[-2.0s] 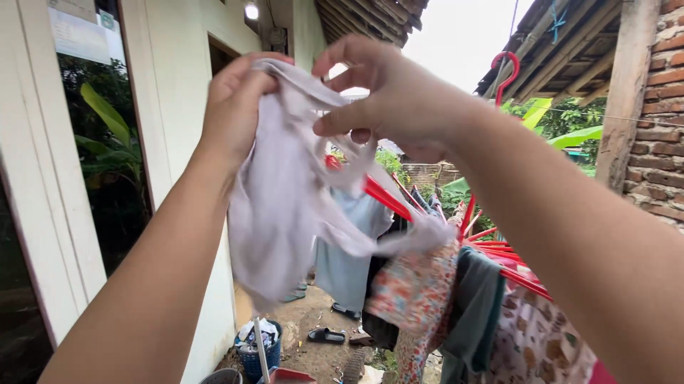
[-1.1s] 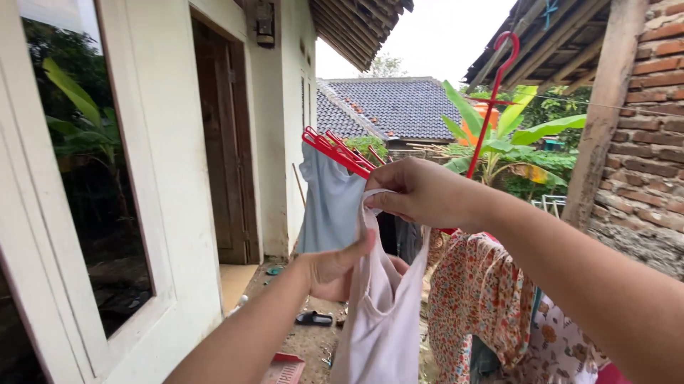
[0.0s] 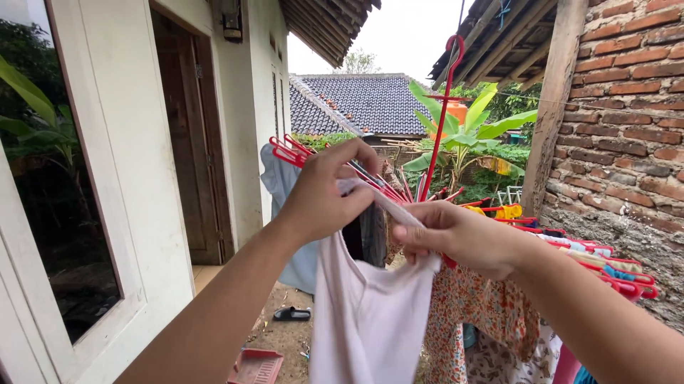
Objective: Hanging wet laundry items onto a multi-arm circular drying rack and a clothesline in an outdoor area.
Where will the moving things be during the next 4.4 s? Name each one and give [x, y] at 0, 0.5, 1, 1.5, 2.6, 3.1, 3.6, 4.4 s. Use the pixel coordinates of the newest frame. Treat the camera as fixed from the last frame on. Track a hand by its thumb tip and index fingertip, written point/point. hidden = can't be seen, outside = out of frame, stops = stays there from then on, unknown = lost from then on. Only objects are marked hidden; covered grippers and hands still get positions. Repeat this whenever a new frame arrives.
pale lilac tank top: [369, 309] [402, 304] [398, 336] [393, 344] [449, 372] [483, 305] hidden hidden
red circular drying rack: [417, 203] [412, 198] [422, 207] [435, 209] [437, 219] [451, 214] hidden hidden
left hand: [368, 185]/[373, 171] [383, 201]/[395, 197] [387, 244]/[410, 231] [400, 242]/[410, 235] [450, 293]/[438, 266] outside unknown
right hand: [393, 234]/[402, 251] [402, 205]/[408, 202] [408, 257]/[414, 257] [423, 256]/[407, 237] [462, 272]/[446, 249] outside unknown

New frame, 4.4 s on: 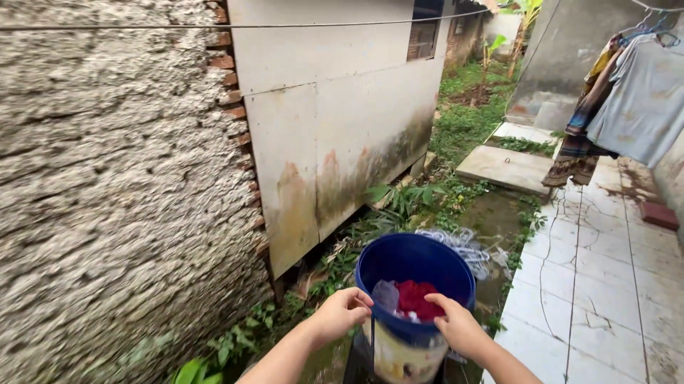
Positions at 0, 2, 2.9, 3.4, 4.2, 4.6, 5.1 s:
purple strappy undergarment: [385, 295] [403, 227] [395, 204] [373, 199] [331, 228] [188, 373] hidden
cream undergarment: hidden hidden hidden [429, 257] [357, 226] [235, 337] outside
left hand: [368, 312]/[371, 307] [388, 222]/[393, 218] [384, 184]/[377, 173] [349, 183]/[350, 186] [335, 187]/[328, 189] [175, 284]/[172, 284] unknown
right hand: [438, 322]/[428, 300] [383, 324]/[379, 330] [418, 323]/[423, 318] [408, 237]/[400, 237] [330, 171]/[322, 163] [273, 290]/[252, 298] outside

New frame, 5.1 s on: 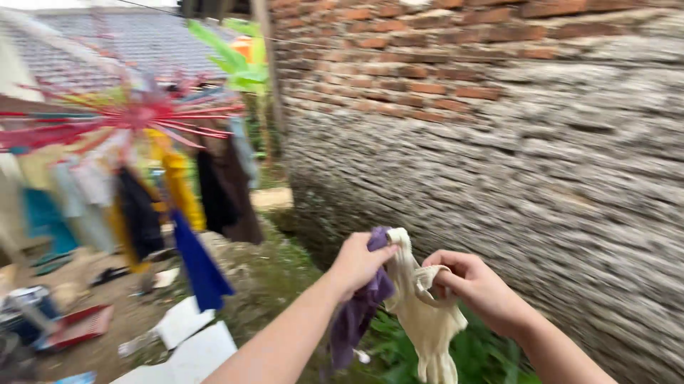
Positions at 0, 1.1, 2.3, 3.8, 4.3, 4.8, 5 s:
red circular drying rack: [139, 113] [139, 113] [139, 113] [115, 115] [132, 116] stops
purple strappy undergarment: [361, 299] [93, 242] outside outside [4, 149] [16, 158] [19, 160]
cream undergarment: [425, 309] [92, 210] outside outside outside outside outside
left hand: [396, 251]/[394, 253] [109, 234]/[117, 218] outside outside/[3, 105] [12, 113]/[22, 114] [30, 122]/[39, 124] [32, 123]/[40, 125]
right hand: [434, 278]/[422, 278] [115, 224]/[104, 216] outside outside [33, 145]/[30, 139] [32, 149]/[44, 134] [46, 144]/[42, 123]

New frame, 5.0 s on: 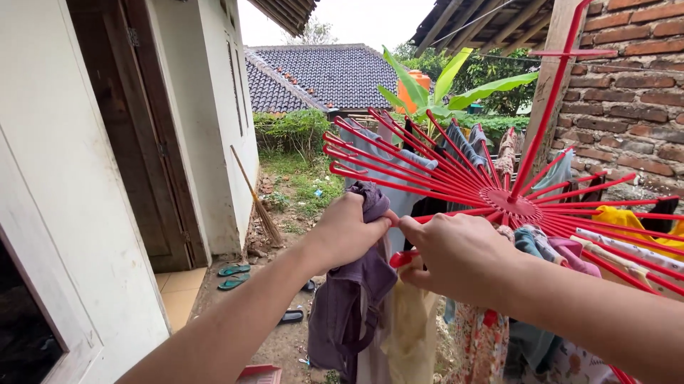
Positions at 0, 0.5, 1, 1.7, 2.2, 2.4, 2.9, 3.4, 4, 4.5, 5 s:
red circular drying rack: [510, 204] [505, 208] [503, 208] [515, 188] [502, 212] [491, 210] [490, 208] [502, 210] [493, 211] [485, 211] [549, 222]
purple strappy undergarment: [349, 293] [349, 306] [347, 311] [350, 324] [310, 269] [340, 246] [376, 231] [374, 288] [388, 292] [319, 286] hidden
cream undergarment: [411, 325] [421, 337] [427, 354] [441, 378] stops
left hand: [387, 221]/[390, 222] [384, 229]/[392, 231] [384, 235]/[392, 234] [391, 246]/[393, 249] [327, 121]/[345, 147] [347, 123]/[347, 144] [360, 221]/[385, 208] [303, 332]/[295, 333] [395, 266]/[392, 266] [330, 272]/[294, 234] unknown
right hand: [411, 278]/[401, 223] [414, 269]/[402, 182] [421, 269]/[428, 173] [394, 233]/[393, 229] [366, 209]/[367, 203] [379, 225]/[377, 216] [378, 235]/[374, 214] [411, 251]/[414, 245] [417, 256]/[413, 252] [408, 249]/[404, 243] outside

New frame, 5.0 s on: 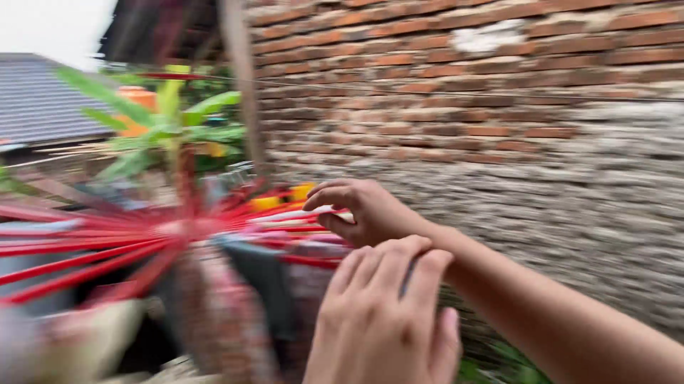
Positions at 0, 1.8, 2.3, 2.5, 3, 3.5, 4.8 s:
left hand: [448, 306]/[441, 251] outside unknown

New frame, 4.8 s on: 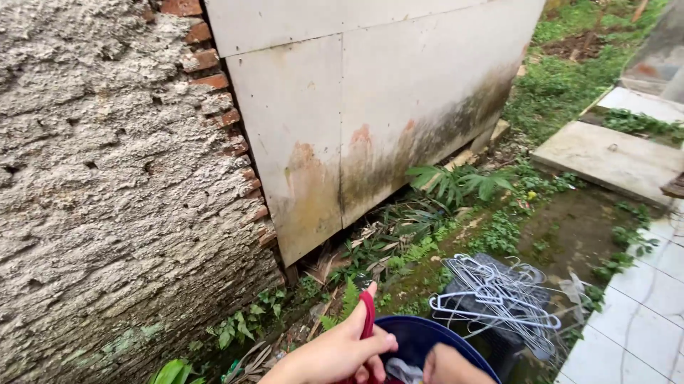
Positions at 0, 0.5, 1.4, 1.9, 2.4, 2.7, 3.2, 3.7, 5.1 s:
maroon strappy top: [366, 347] outside hidden hidden hidden hidden hidden hidden hidden
white garment with pastel print: [404, 371] outside outside hidden hidden hidden hidden hidden hidden
left hand: [393, 345]/[372, 289] outside/[452, 281] unknown

